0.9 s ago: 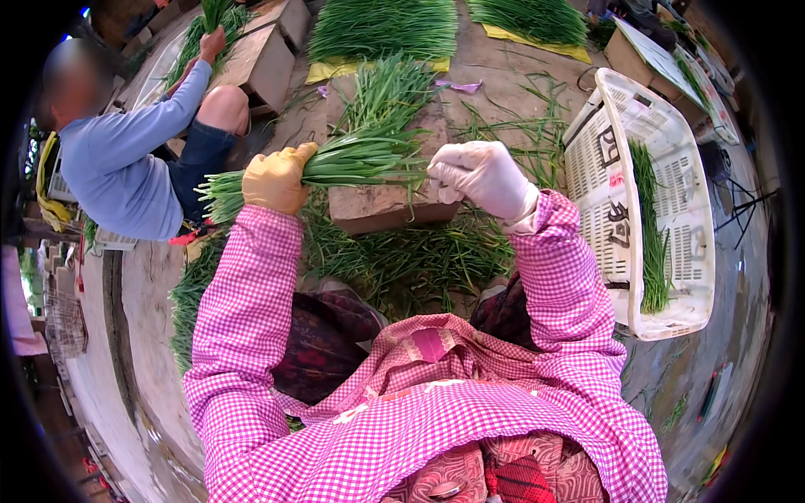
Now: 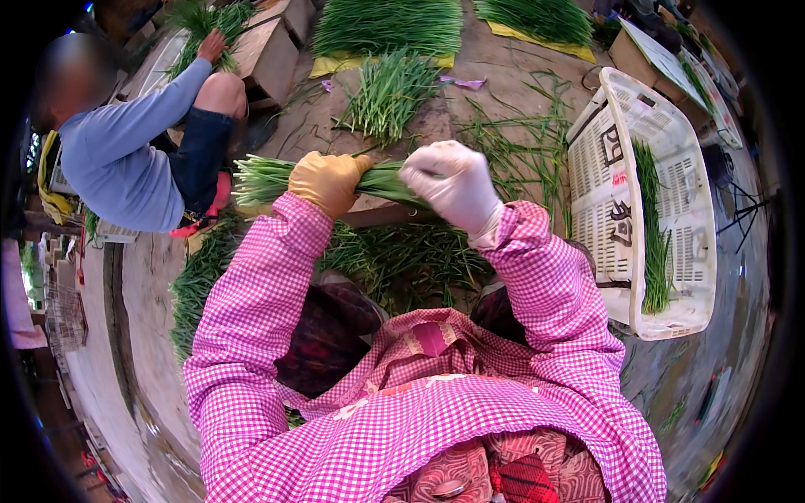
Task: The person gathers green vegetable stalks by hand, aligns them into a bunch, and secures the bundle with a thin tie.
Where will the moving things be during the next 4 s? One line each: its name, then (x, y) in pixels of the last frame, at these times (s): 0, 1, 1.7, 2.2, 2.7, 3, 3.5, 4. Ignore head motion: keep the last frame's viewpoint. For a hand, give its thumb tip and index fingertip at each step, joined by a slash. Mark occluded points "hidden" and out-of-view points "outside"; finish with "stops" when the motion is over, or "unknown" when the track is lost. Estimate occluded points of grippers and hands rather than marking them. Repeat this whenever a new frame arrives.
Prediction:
bunch of green vegetable stalks: (352, 180) (367, 203) (417, 130) (363, 146) (374, 150) (367, 151) (357, 150) (344, 148)
left hand: (353, 189)/(362, 165) (380, 223)/(402, 174) (390, 194)/(386, 207) (384, 153)/(404, 148) (397, 186)/(396, 180) (384, 186)/(386, 178) (363, 167)/(365, 184) (333, 144)/(375, 177)
right hand: (406, 175)/(409, 174) (388, 234)/(389, 212) (413, 164)/(412, 161) (381, 206)/(390, 167) (401, 162)/(414, 158) (487, 111)/(481, 113) (581, 103)/(577, 84) (459, 133)/(459, 114)

